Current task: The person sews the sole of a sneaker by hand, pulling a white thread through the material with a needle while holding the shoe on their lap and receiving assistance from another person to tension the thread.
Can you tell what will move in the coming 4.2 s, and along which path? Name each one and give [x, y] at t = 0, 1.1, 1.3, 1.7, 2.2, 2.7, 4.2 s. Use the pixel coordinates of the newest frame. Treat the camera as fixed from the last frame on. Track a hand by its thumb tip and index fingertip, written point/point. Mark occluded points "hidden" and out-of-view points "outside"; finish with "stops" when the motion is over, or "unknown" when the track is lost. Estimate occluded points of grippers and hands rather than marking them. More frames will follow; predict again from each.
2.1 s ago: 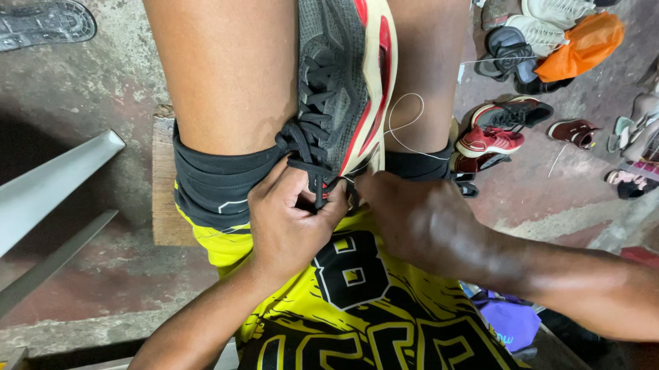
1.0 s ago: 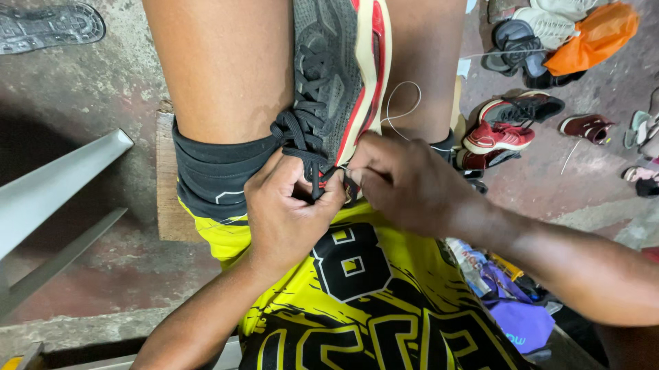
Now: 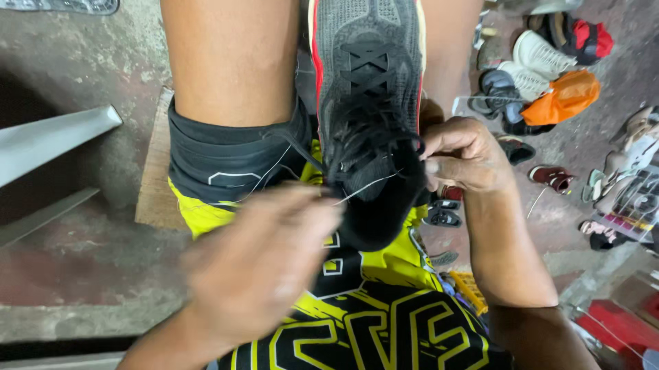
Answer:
gray, red and cream sneaker: [368, 103] [374, 100] [367, 92] [361, 92] [357, 95] [359, 94] [389, 68]
metal sewing awl needle: [422, 160] [403, 164] [393, 166] [387, 163] [386, 162] hidden [409, 170]
white thread: [362, 188] [433, 121] [424, 111] [419, 109] [416, 112] [417, 111] [433, 115]
left hand: [319, 223]/[323, 202] [369, 194]/[372, 186] [341, 169]/[334, 178] [343, 171]/[330, 182] [337, 175]/[328, 181] [336, 183]/[329, 182] [396, 154]/[404, 133]
right hand: [430, 167]/[424, 162] [422, 167]/[407, 159] [405, 170]/[387, 165] [408, 178]/[397, 165] [404, 178]/[397, 162] [396, 172]/[409, 165] [431, 179]/[412, 177]

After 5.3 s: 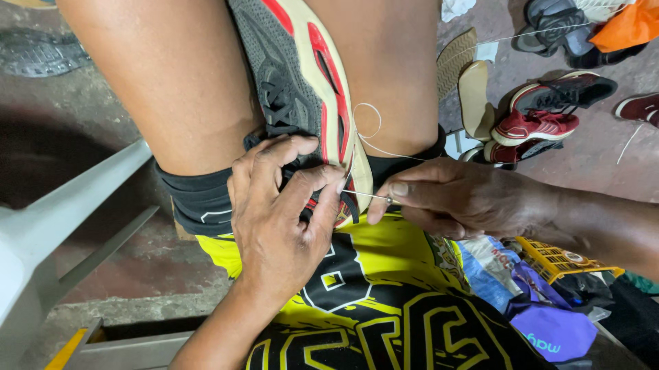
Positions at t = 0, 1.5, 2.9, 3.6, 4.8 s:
metal sewing awl needle: [369, 195] [393, 175] [363, 188] [349, 139] hidden
white thread: [368, 134] [366, 134] [364, 132] [301, 195] [333, 187]
left hand: [338, 183]/[335, 168] [347, 195]/[346, 177] [292, 214]/[303, 194] [243, 195]/[257, 178] [369, 243]/[324, 126]
right hand: [390, 193]/[374, 213] [431, 197]/[418, 172] [388, 200]/[371, 204] [365, 141]/[365, 128] [367, 166]/[370, 155]

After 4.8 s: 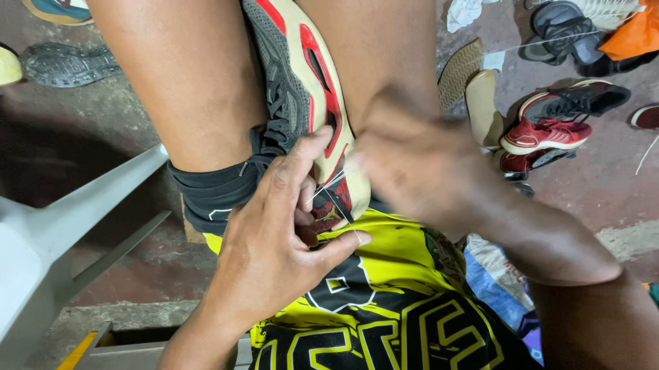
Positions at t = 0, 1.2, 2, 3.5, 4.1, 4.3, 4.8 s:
gray, red and cream sneaker: [305, 103] [305, 96] [314, 103] [312, 110] [311, 112] [319, 103] [311, 111]
metal sewing awl needle: hidden [342, 213] [352, 182] [409, 160] [368, 182] [364, 179] [357, 175]
white thread: [329, 185] [348, 209] [243, 212] [249, 204] [259, 197] [266, 200] [260, 206]
left hand: [363, 239]/[319, 127] [340, 227]/[305, 153] [183, 226]/[177, 265] [213, 236]/[231, 240] [286, 210]/[265, 233] [286, 214]/[259, 247] [273, 215]/[250, 247]
right hand: [363, 166]/[366, 156] [370, 201]/[348, 169] [318, 212]/[330, 149] [382, 168]/[391, 176] [344, 193]/[354, 201] [309, 199]/[329, 201] [330, 176]/[344, 191]

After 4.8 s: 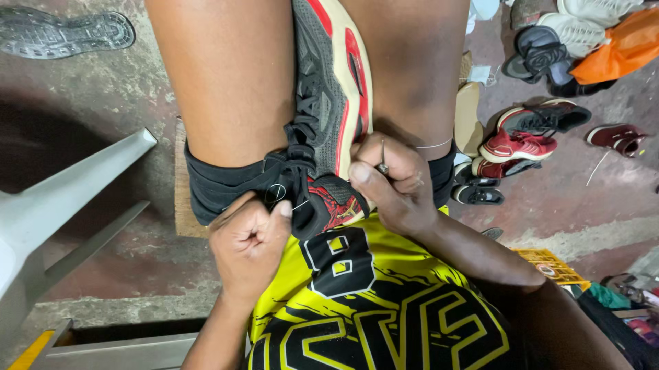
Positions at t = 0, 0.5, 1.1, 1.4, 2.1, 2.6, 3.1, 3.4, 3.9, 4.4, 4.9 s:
gray, red and cream sneaker: [329, 105] [341, 102] [325, 97] [326, 100] [323, 106] [324, 111] [324, 108] [322, 109] [323, 104] [320, 101] [312, 97]
metal sewing awl needle: [382, 169] [370, 183] [357, 199] [348, 217] [372, 185] [373, 173] [354, 180] [350, 181] [354, 172] hidden hidden
white thread: [278, 195] [452, 138] [422, 148] [422, 148] [422, 148] [422, 148] [422, 148] [422, 148] [422, 148] [422, 148] [412, 139]
left hand: [285, 206]/[259, 238] [320, 197]/[319, 184] [310, 164]/[316, 145] [320, 175]/[328, 166] [329, 192]/[332, 172] [331, 204]/[337, 170] [320, 183]/[329, 156] [323, 181]/[325, 150] [334, 183]/[333, 159] [346, 188]/[325, 202] [357, 197]/[331, 211]
right hand: [357, 168]/[366, 184] [425, 164]/[419, 185] [367, 208]/[370, 175] [354, 225]/[352, 212] [391, 196]/[378, 178] [386, 183]/[376, 166] [377, 194]/[364, 176] [374, 201]/[360, 174] [382, 195]/[365, 167] [401, 203]/[371, 161] [398, 210]/[377, 166]

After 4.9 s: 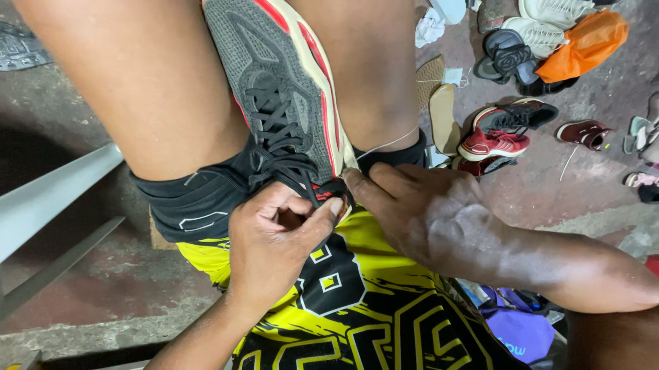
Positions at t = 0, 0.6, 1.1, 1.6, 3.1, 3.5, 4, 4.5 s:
gray, red and cream sneaker: [283, 103] [290, 100] [286, 100] [282, 98] [281, 98] [283, 98] [282, 114] [294, 114]
metal sewing awl needle: hidden hidden hidden hidden hidden [324, 172] [334, 183] [357, 177]
white thread: [389, 143] [387, 146] [382, 148] [373, 147] [292, 179] [292, 180] [258, 213] [285, 204]
left hand: [336, 205]/[309, 222] [328, 214]/[293, 217] [331, 211]/[297, 222] [335, 212]/[303, 216] [328, 200]/[309, 187] [329, 199]/[307, 189] [219, 232]/[229, 226] [234, 244]/[223, 226]
right hand: [379, 217]/[355, 172] [375, 218]/[348, 175] [374, 218]/[347, 176] [368, 218]/[348, 183] [343, 182]/[344, 179] [336, 175]/[343, 183] [351, 186]/[349, 180] [372, 176]/[363, 171]

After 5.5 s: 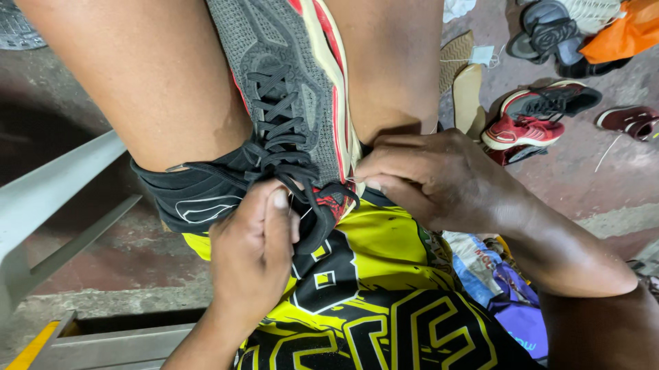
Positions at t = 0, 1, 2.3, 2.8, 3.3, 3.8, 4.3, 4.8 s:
gray, red and cream sneaker: [293, 103] [290, 100] [299, 93] [295, 87] [301, 86] [315, 73] [302, 83] [309, 82]
white thread: [301, 211] [416, 140] [385, 161] [390, 163] [391, 166] [380, 168] [339, 190] [383, 156]
left hand: [282, 194]/[293, 192] [306, 196]/[303, 193] [359, 230]/[348, 199] [370, 204]/[363, 169] [377, 188]/[371, 157] [369, 174]/[367, 162] [328, 197]/[357, 147] [363, 227]/[342, 113]
right hand: [373, 180]/[363, 176] [364, 203]/[362, 174] [395, 200]/[450, 178] [393, 194]/[445, 167] [393, 196]/[445, 169] [388, 210]/[411, 180] [388, 209]/[390, 201] [415, 122]/[420, 117]

